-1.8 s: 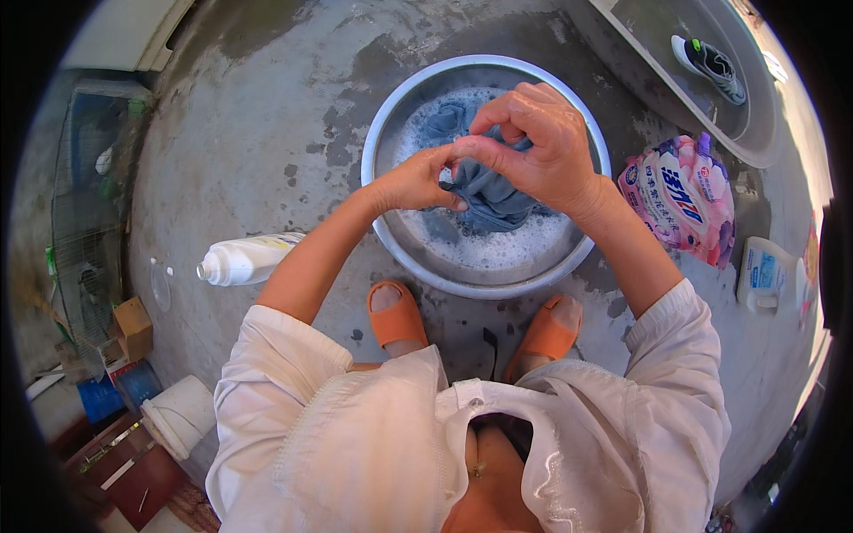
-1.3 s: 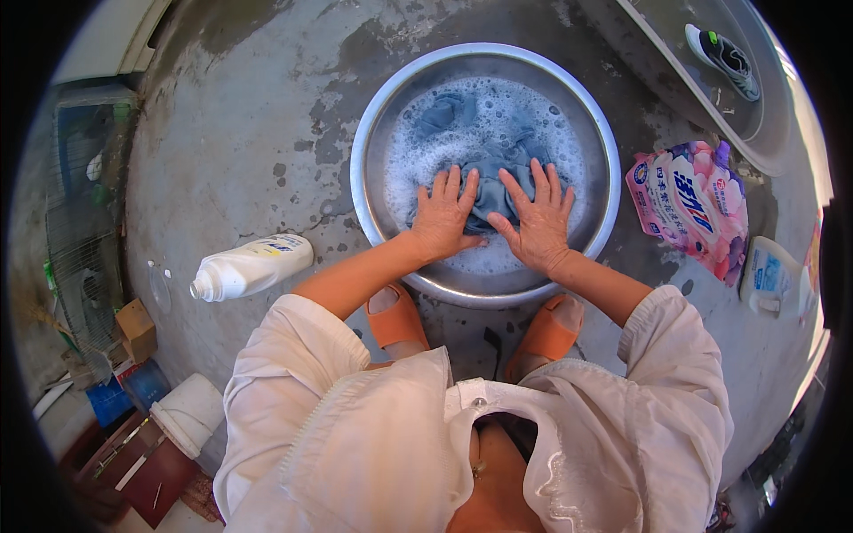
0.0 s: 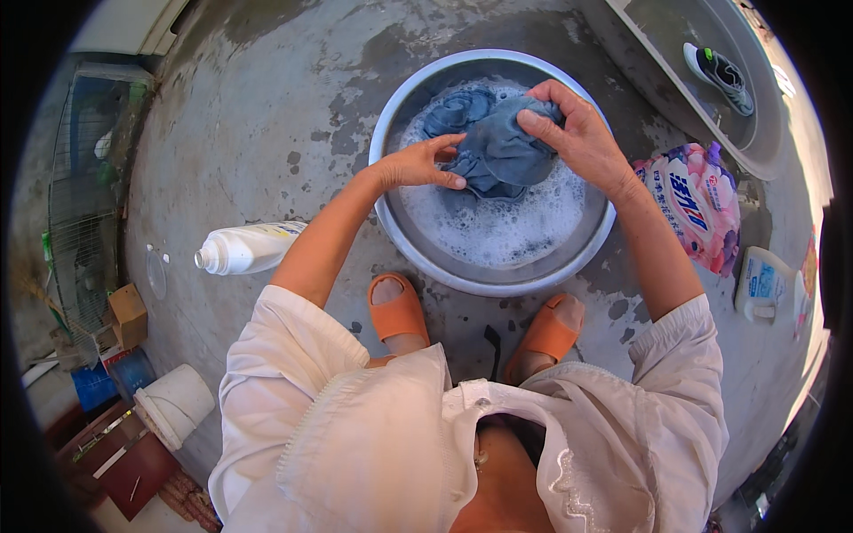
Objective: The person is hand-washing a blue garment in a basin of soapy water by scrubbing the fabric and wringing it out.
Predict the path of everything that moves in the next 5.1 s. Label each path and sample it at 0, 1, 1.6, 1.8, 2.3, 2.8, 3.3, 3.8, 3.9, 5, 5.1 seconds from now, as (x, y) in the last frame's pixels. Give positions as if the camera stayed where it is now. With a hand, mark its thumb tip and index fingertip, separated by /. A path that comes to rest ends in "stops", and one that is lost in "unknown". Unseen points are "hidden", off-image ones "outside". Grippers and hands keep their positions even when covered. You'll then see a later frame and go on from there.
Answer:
blue denim garment: (496, 147) (507, 152) (509, 164) (503, 149) (494, 148) (482, 144) (503, 87) (494, 117) (493, 112) (515, 104) (513, 164)
left hand: (464, 190)/(461, 135) (495, 230)/(488, 165) (507, 193)/(479, 147) (497, 181)/(483, 146) (467, 157)/(470, 153) (452, 144)/(446, 148) (475, 6)/(495, 19) outside/(488, 1) outside (394, 13)/(421, 19) (468, 16)/(493, 31)
right hand: (517, 122)/(525, 108) (506, 183)/(521, 152) (502, 127)/(510, 129) (517, 126)/(523, 122) (513, 197)/(502, 183) (518, 142)/(530, 135) outside (497, 18)/(514, 33) (501, 16)/(524, 30) (432, 29)/(445, 40) (504, 15)/(499, 45)

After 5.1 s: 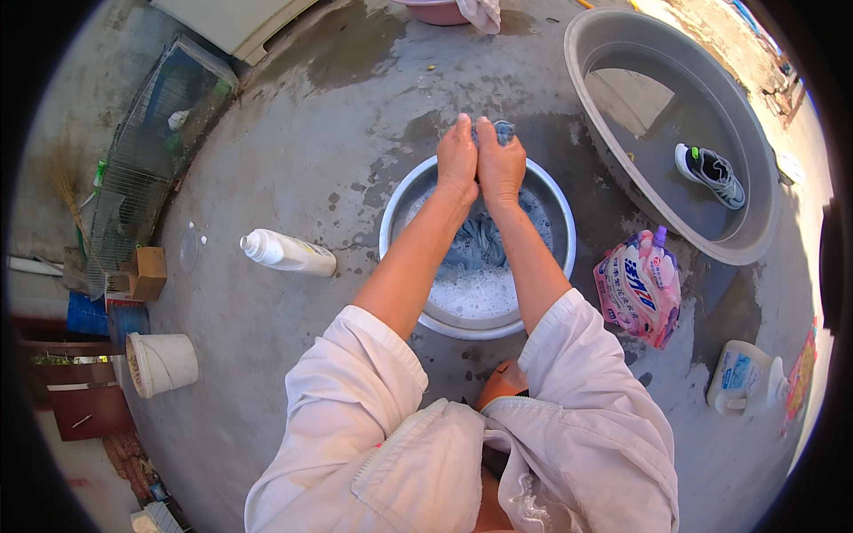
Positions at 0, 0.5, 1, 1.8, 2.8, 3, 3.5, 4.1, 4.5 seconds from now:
blue denim garment: (477, 233) (471, 234) (481, 175) (508, 221) (495, 190) (491, 206) (509, 172) (504, 219) (475, 222)
left hand: (465, 122)/(483, 134) (467, 131)/(481, 144) (439, 94)/(456, 102) (521, 142)/(529, 150) (460, 95)/(489, 108) (472, 95)/(506, 111) (502, 183)/(512, 160) (497, 139)/(502, 147) (475, 134)/(485, 142)
right hand: (483, 125)/(486, 145) (481, 136)/(489, 150) (542, 115)/(537, 110) (547, 129)/(544, 146) (543, 114)/(521, 120) (491, 127)/(491, 120) (563, 66)/(558, 71) (526, 127)/(535, 141) (485, 138)/(497, 148)

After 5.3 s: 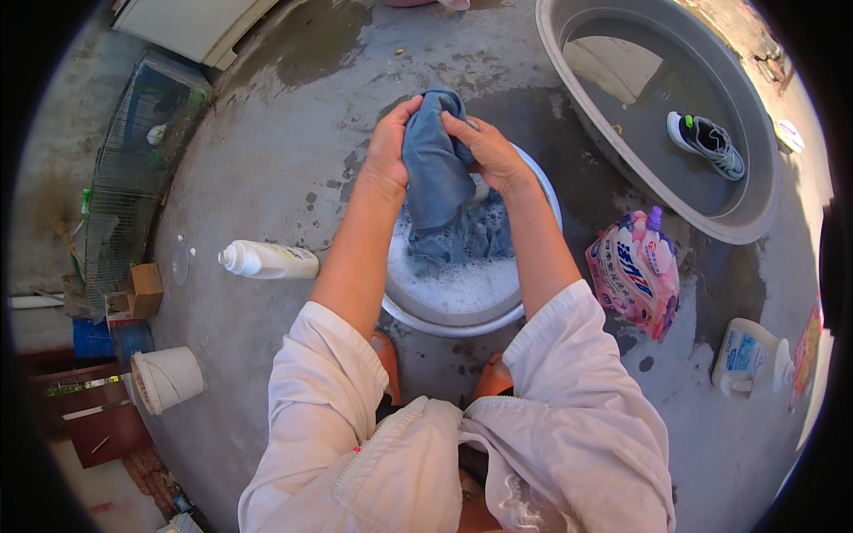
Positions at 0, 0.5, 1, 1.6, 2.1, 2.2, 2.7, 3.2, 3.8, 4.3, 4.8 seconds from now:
blue denim garment: (443, 184) (488, 176) (428, 188) (428, 192) (465, 195) (458, 196) (461, 196) (444, 193) (494, 205) (500, 202) (504, 222)
left hand: (418, 96)/(443, 99) (488, 159)/(509, 196) (470, 133)/(483, 148) (471, 142)/(485, 149) (434, 113)/(458, 124) (439, 115)/(468, 130) (451, 127)/(477, 134) (483, 151)/(495, 159) (497, 131)/(513, 147) (490, 107)/(530, 138) (490, 162)/(505, 180)
right hand: (454, 112)/(449, 120) (551, 113)/(538, 108) (440, 169)/(466, 168) (463, 149)/(488, 161) (528, 177)/(527, 187) (510, 177)/(514, 185) (482, 130)/(488, 154) (494, 149)/(505, 167) (545, 161)/(547, 180) (522, 154)/(526, 165) (592, 162)/(580, 167)

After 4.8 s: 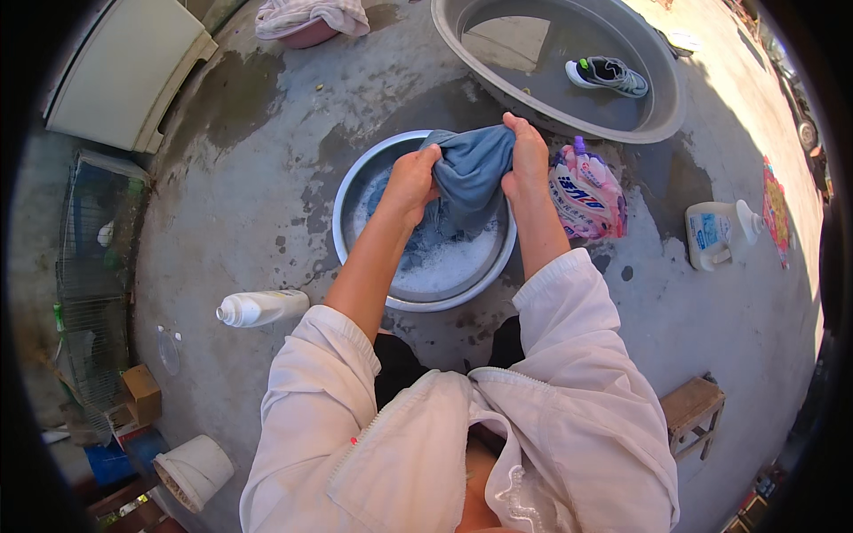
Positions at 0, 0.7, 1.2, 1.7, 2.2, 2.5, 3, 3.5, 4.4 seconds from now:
blue denim garment: (464, 187) (429, 194) (450, 193) (440, 200) (440, 184) (417, 199) (454, 201) (459, 193) (410, 206)
left hand: (438, 144)/(453, 155) (457, 183)/(459, 180) (423, 159)/(437, 156) (397, 151)/(408, 144) (400, 155)/(429, 168) (440, 170)/(440, 175) (436, 168)/(447, 171) (439, 178)/(446, 174) (442, 165)/(461, 175)
right hand: (514, 118)/(506, 126) (478, 156)/(487, 166) (475, 153)/(479, 165) (461, 160)/(447, 175) (388, 208)/(408, 212) (459, 150)/(468, 165) (471, 143)/(477, 158) (492, 121)/(473, 131) (447, 148)/(463, 165)

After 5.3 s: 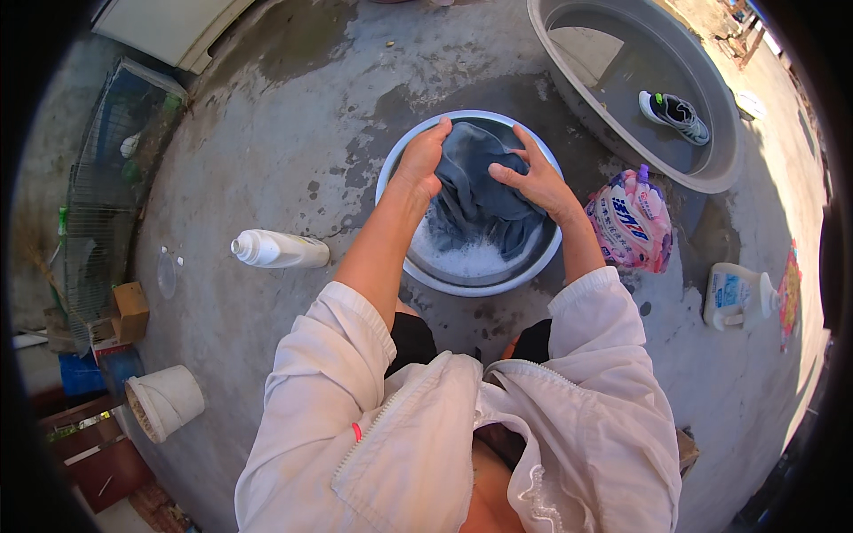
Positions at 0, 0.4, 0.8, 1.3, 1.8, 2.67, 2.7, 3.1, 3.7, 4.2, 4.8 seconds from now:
blue denim garment: (473, 184) (493, 186) (511, 173) (480, 156) (500, 166) (475, 190) (475, 193) (475, 193) (468, 205) stops
left hand: (448, 118)/(469, 126) (477, 150)/(482, 150) (478, 145)/(482, 149) (463, 131)/(476, 135) (476, 136)/(494, 150) (444, 148)/(439, 150) (444, 153)/(436, 152) (458, 201)/(447, 162) (460, 229)/(459, 191) (458, 236)/(454, 208) (461, 203)/(456, 193)
right hand: (496, 166)/(515, 145) (517, 143)/(516, 134) (575, 121)/(577, 115) (468, 156)/(482, 151) (493, 150)/(489, 165) (518, 150)/(533, 165) (516, 155)/(532, 164) (502, 193)/(522, 169) (471, 222)/(482, 189) (477, 228)/(486, 199) (484, 220)/(492, 187)

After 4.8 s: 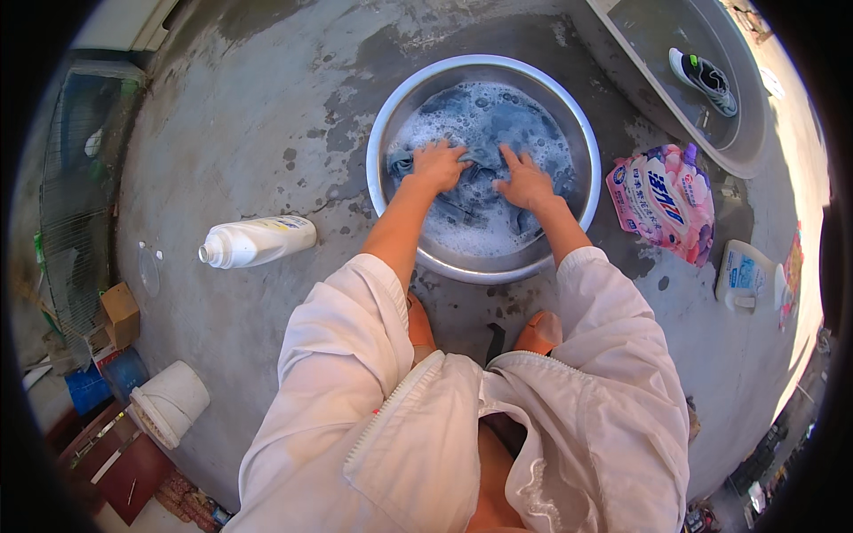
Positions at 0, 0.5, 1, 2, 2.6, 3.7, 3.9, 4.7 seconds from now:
blue denim garment: (480, 167) (492, 168) (489, 161) (472, 179) (473, 159) (476, 175) (501, 178) (587, 143)
left hand: (470, 166)/(463, 153) (481, 122)/(470, 133) (475, 89)/(482, 95) (450, 124)/(421, 104) (466, 196)/(459, 138) (440, 149)/(458, 154) (474, 174)/(485, 167) (483, 129)/(487, 115)
right hand: (498, 185)/(506, 146) (503, 219)/(546, 178) (534, 186)/(532, 185) (539, 136)/(540, 144) (469, 187)/(477, 164) (507, 165)/(506, 157) (536, 168)/(526, 146) (709, 179)/(691, 80)

